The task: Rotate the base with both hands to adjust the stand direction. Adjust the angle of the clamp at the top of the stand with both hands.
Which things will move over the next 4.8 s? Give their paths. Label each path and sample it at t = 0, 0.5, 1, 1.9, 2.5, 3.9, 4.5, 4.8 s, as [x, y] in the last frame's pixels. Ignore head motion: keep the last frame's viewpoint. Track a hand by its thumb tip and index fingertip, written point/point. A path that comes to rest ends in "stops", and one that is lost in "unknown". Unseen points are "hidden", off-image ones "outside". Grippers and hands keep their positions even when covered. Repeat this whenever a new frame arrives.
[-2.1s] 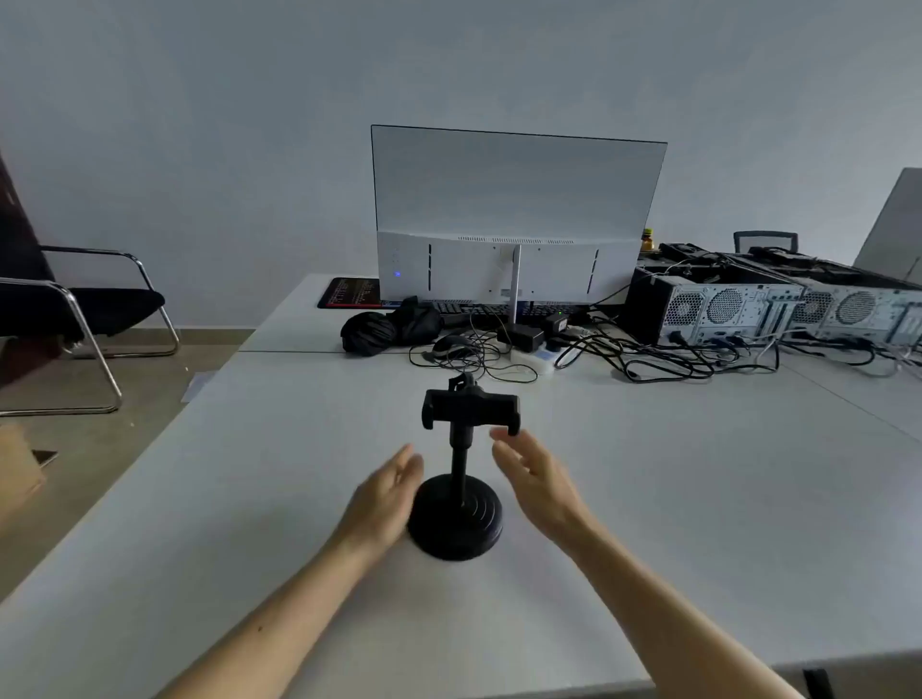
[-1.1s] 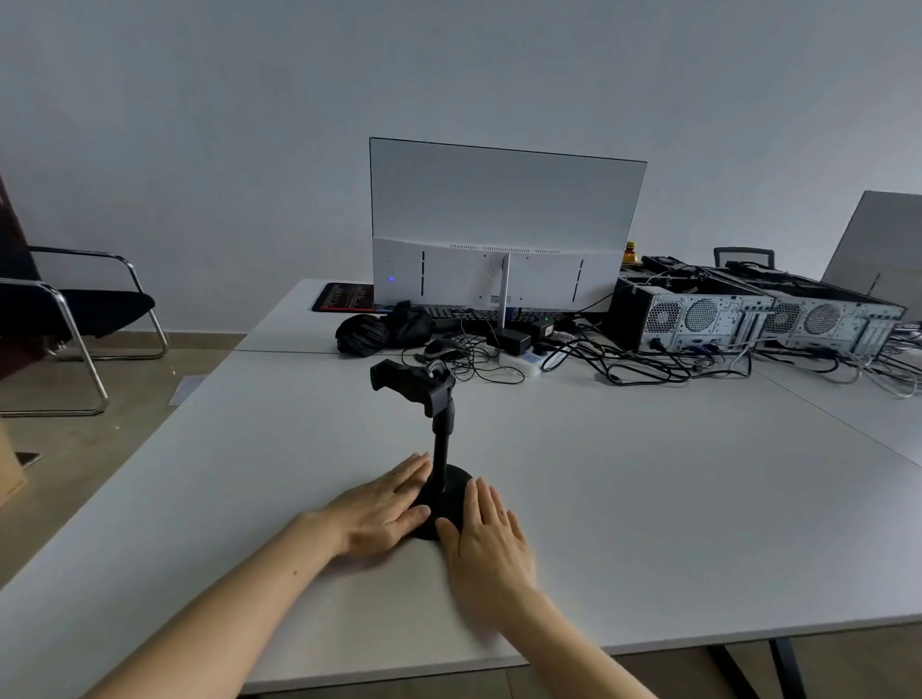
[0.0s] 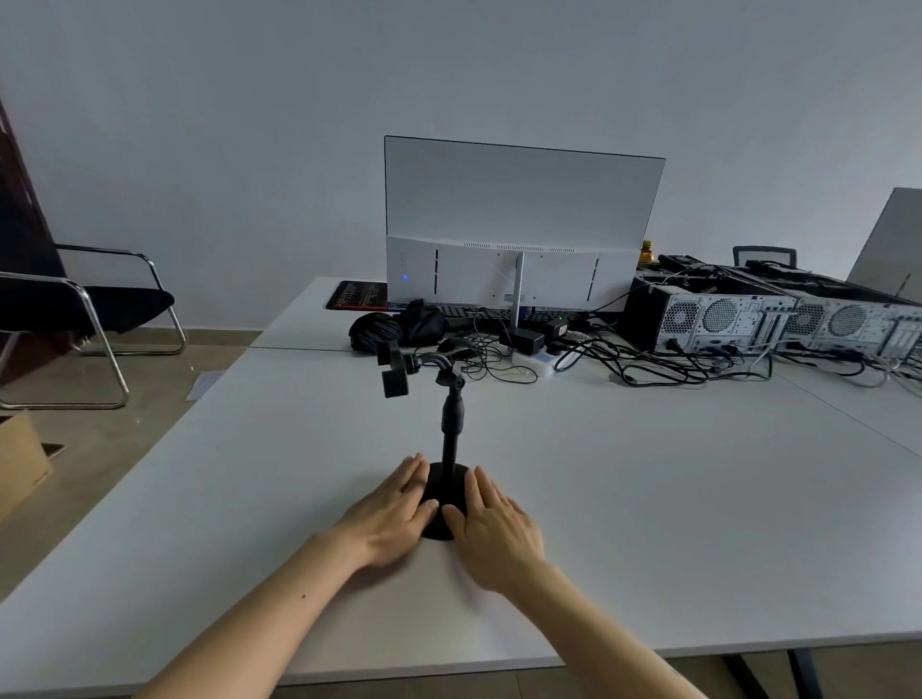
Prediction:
left hand: [434, 497]/[423, 457] [423, 441]/[394, 398] [402, 379]/[399, 337] stops
right hand: [449, 502]/[471, 466] [458, 434]/[477, 403] [430, 376]/[433, 353] [421, 332]/[412, 337] [419, 326]/[408, 342] [406, 370]/[401, 350] [414, 383]/[413, 351] [405, 333]/[420, 377]

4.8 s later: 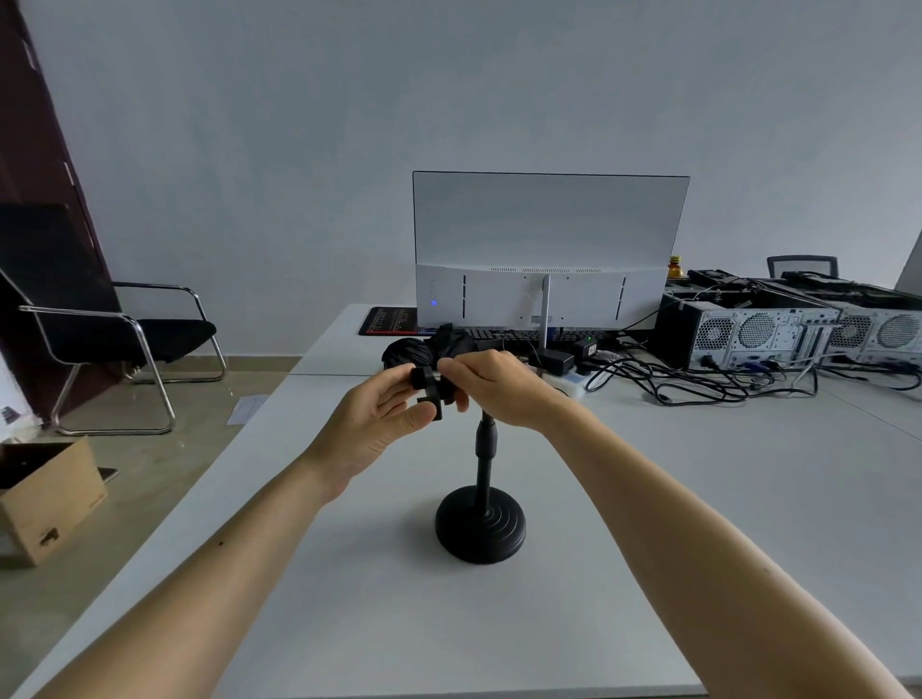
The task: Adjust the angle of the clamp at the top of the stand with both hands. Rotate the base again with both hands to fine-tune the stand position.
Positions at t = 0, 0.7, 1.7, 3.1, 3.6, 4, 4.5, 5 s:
left hand: [435, 406]/[434, 369] [441, 402]/[439, 368] [438, 403]/[437, 367] [434, 436]/[429, 401] [461, 511]/[465, 476] [463, 522]/[459, 481] [476, 533]/[451, 491] [460, 506]/[461, 470]
right hand: [440, 361]/[456, 403] [444, 347]/[445, 389] [444, 359]/[438, 378] [505, 377]/[490, 399] [466, 532]/[514, 495] [472, 540]/[507, 491] [491, 541]/[492, 480] [471, 534]/[511, 490]

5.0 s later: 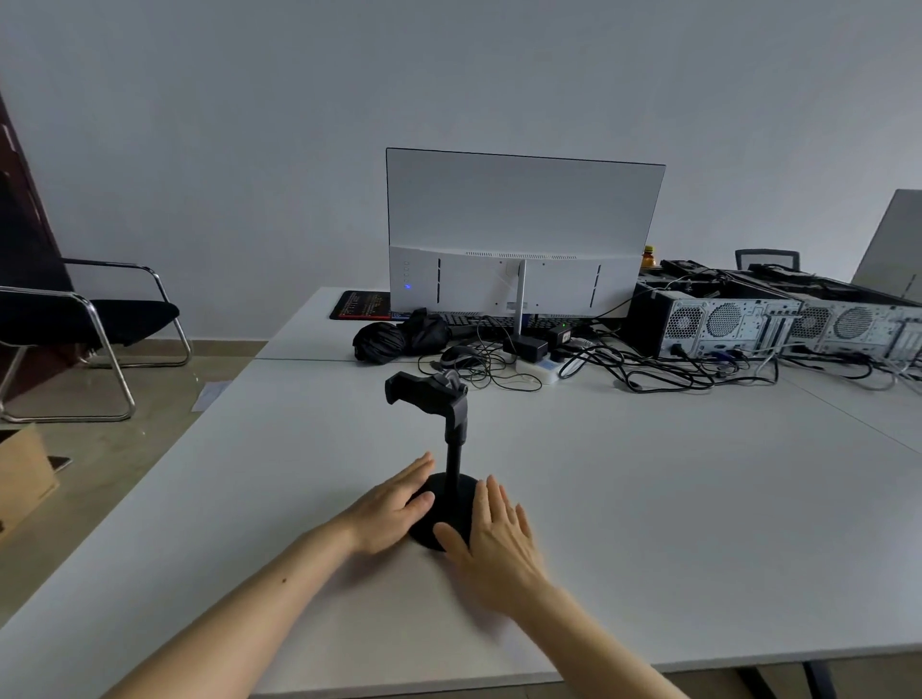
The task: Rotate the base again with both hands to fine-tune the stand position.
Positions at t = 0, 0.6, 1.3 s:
left hand: [430, 492]/[432, 456] [446, 517]/[428, 469] [452, 522]/[428, 471]
right hand: [440, 521]/[482, 476] [457, 530]/[474, 471] [463, 532]/[472, 471]

